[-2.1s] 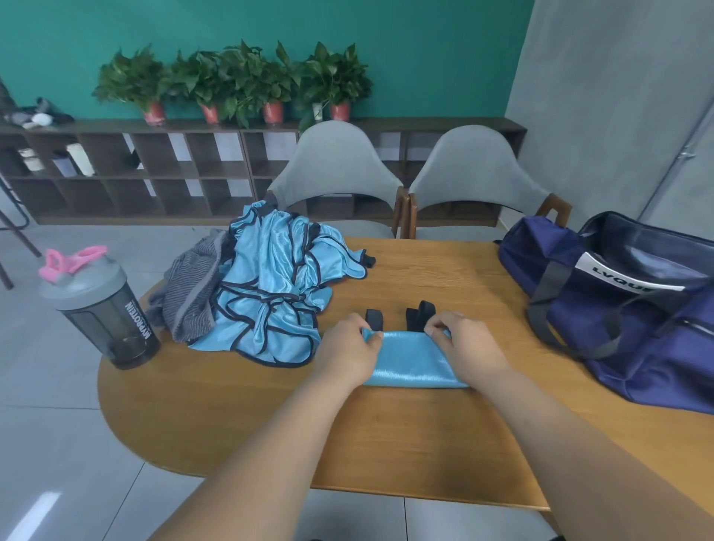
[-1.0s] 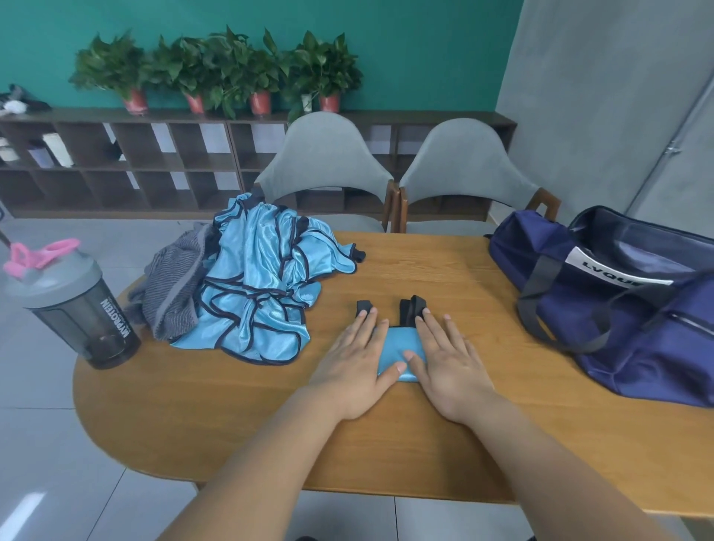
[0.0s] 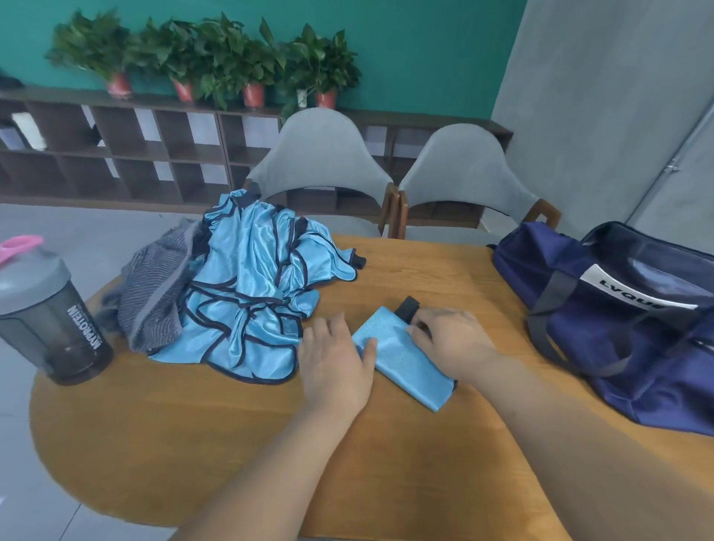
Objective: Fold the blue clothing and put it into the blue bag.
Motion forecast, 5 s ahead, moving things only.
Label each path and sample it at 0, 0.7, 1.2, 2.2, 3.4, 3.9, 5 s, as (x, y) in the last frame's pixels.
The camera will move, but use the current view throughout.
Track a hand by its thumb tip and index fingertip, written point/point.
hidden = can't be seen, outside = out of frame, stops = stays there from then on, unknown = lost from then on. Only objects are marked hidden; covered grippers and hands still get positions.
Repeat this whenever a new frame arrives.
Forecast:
light blue sports vest: (402, 357) (432, 323) (571, 300) outside (694, 345) (706, 329) (661, 302)
navy blue duffel bag: (619, 321) (619, 321) (619, 321) (622, 361) (621, 368) (632, 369) (645, 361)
left hand: (371, 331)/(338, 307) (413, 315)/(403, 322) (522, 274)/(507, 269) (638, 327)/(640, 329) (621, 257)/(639, 229) (612, 327)/(603, 324) (620, 302)/(630, 288)
right hand: (411, 326)/(417, 335) (437, 320)/(431, 326) (550, 279)/(550, 271) outside/(665, 310) (655, 317)/(627, 293) (698, 288)/(692, 274) (609, 325)/(612, 303)

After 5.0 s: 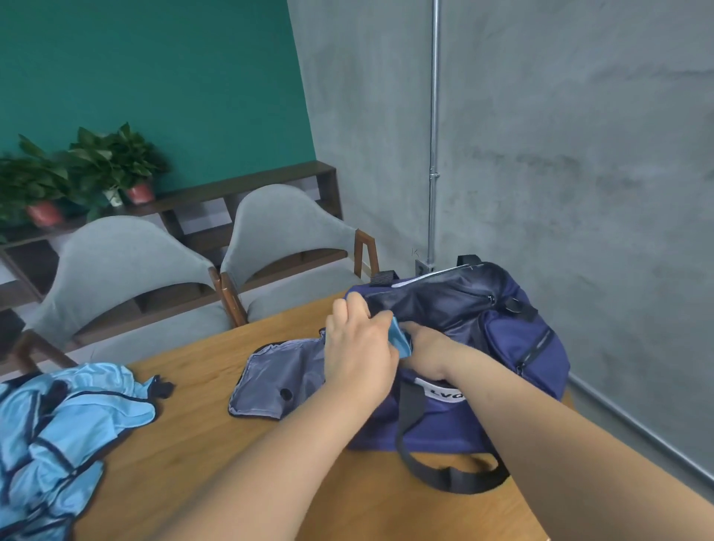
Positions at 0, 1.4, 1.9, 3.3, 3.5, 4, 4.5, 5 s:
light blue sports vest: (399, 338) (380, 342) (387, 344) stops
navy blue duffel bag: (452, 363) (435, 368) (436, 373) (444, 361) (439, 363) (443, 369) (443, 363) (420, 342)
left hand: (381, 345)/(385, 327) (355, 320)/(375, 276) (398, 410)/(406, 360) (408, 426)/(432, 358) (410, 367)/(393, 310) (384, 380)/(386, 300) (368, 383)/(355, 364) (331, 395)/(327, 356)
right hand: (397, 358)/(400, 330) (402, 381)/(363, 356) (453, 440)/(444, 398) (420, 351)/(407, 281) (442, 367)/(415, 289) (464, 378)/(439, 307) (406, 398)/(409, 331) (344, 402)/(343, 332)

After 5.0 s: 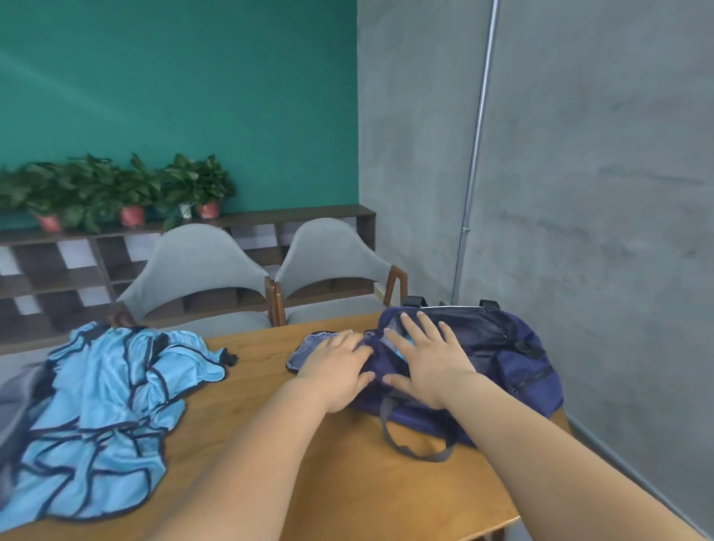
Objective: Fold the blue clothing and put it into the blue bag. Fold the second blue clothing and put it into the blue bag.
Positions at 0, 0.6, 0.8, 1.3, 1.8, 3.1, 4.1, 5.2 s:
light blue sports vest: (112, 407) (112, 407) (112, 407) (112, 407) (149, 415) (203, 429) (219, 445) (322, 429)
left hand: (373, 368)/(371, 342) (216, 438)/(212, 406) (161, 443)/(157, 414) (118, 453)/(103, 427) (152, 476)/(166, 443) (291, 440)/(292, 404) (232, 480)/(224, 437) (245, 408)/(239, 405)
right hand: (383, 373)/(387, 325) (239, 438)/(236, 380) (197, 450)/(192, 393) (139, 450)/(143, 412) (179, 442)/(145, 409) (326, 405)/(310, 366) (310, 414)/(291, 399) (294, 365)/(294, 362)

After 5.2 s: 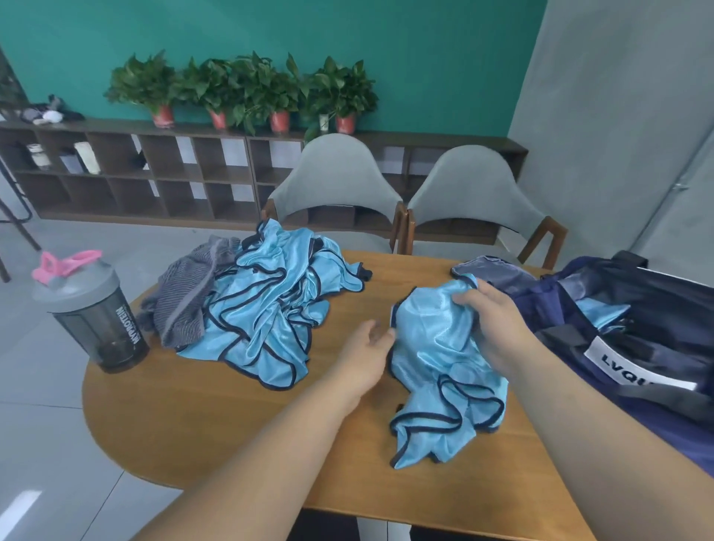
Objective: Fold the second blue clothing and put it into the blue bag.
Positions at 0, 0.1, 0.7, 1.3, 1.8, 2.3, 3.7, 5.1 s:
light blue sports vest: (444, 368) (444, 361) (460, 412) (432, 327) (420, 296) (431, 318) (436, 336) (403, 338)
left hand: (392, 326)/(381, 320) (397, 298)/(405, 313) (362, 343)/(355, 310) (337, 197)/(349, 144) (368, 207)/(337, 140) (381, 377)/(379, 350) (402, 396)/(391, 357) (304, 324)/(305, 322)
right hand: (453, 299)/(452, 296) (462, 292)/(455, 276) (469, 351)/(479, 320) (522, 192)/(523, 174) (480, 187)/(499, 160) (421, 351)/(428, 337) (430, 367)/(430, 356) (509, 342)/(505, 335)

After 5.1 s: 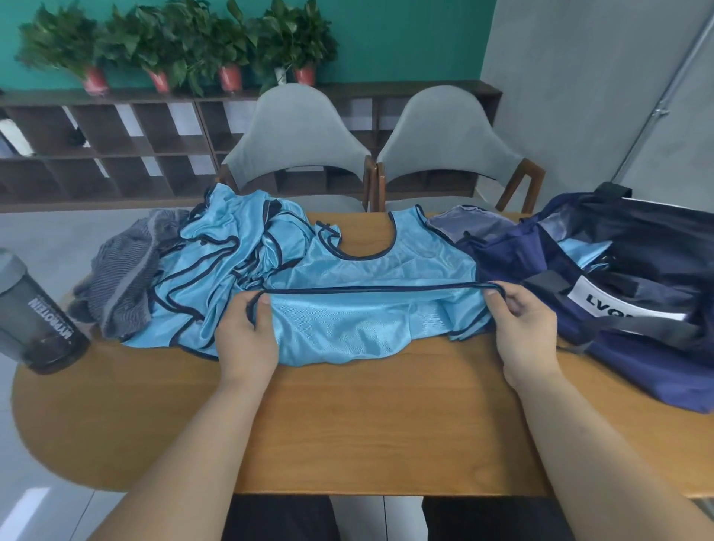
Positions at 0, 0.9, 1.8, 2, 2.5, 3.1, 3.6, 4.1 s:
light blue sports vest: (374, 301) (379, 281) (398, 71) (396, 73) (441, 45) outside (376, 271) (378, 270)
left hand: (262, 297)/(264, 295) (251, 241)/(256, 241) outside outside outside outside (268, 328)/(264, 325) (270, 329)/(269, 323)
right hand: (488, 294)/(484, 286) (513, 229)/(507, 225) outside outside outside outside (478, 322)/(487, 318) (485, 325)/(481, 313)

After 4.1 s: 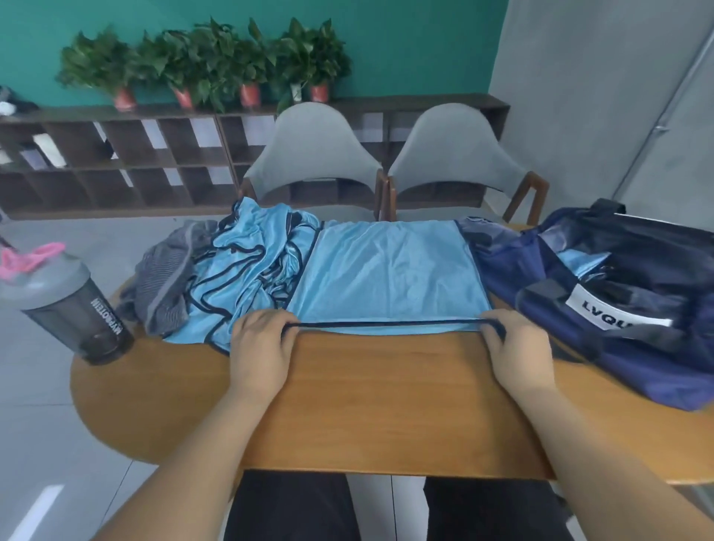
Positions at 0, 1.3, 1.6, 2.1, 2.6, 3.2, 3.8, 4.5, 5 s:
light blue sports vest: (390, 277) (400, 342) (400, 325) (406, 374) (403, 353) (403, 401) (405, 403) (384, 402) (381, 402)
left hand: (293, 329)/(293, 323) (277, 358)/(269, 368) (295, 280)/(289, 305) (307, 359)/(293, 365) (307, 314)/(297, 310) (337, 322)/(337, 300) (363, 332)/(349, 301) (335, 282)/(324, 279) (320, 271)/(327, 263)
right hand: (488, 328)/(485, 317) (542, 356)/(538, 355) (499, 294)/(495, 289) (506, 363)/(506, 361) (494, 317)/(490, 309) (471, 332)/(461, 311) (447, 307)/(462, 291) (436, 304)/(446, 283) (436, 303)/(445, 282)

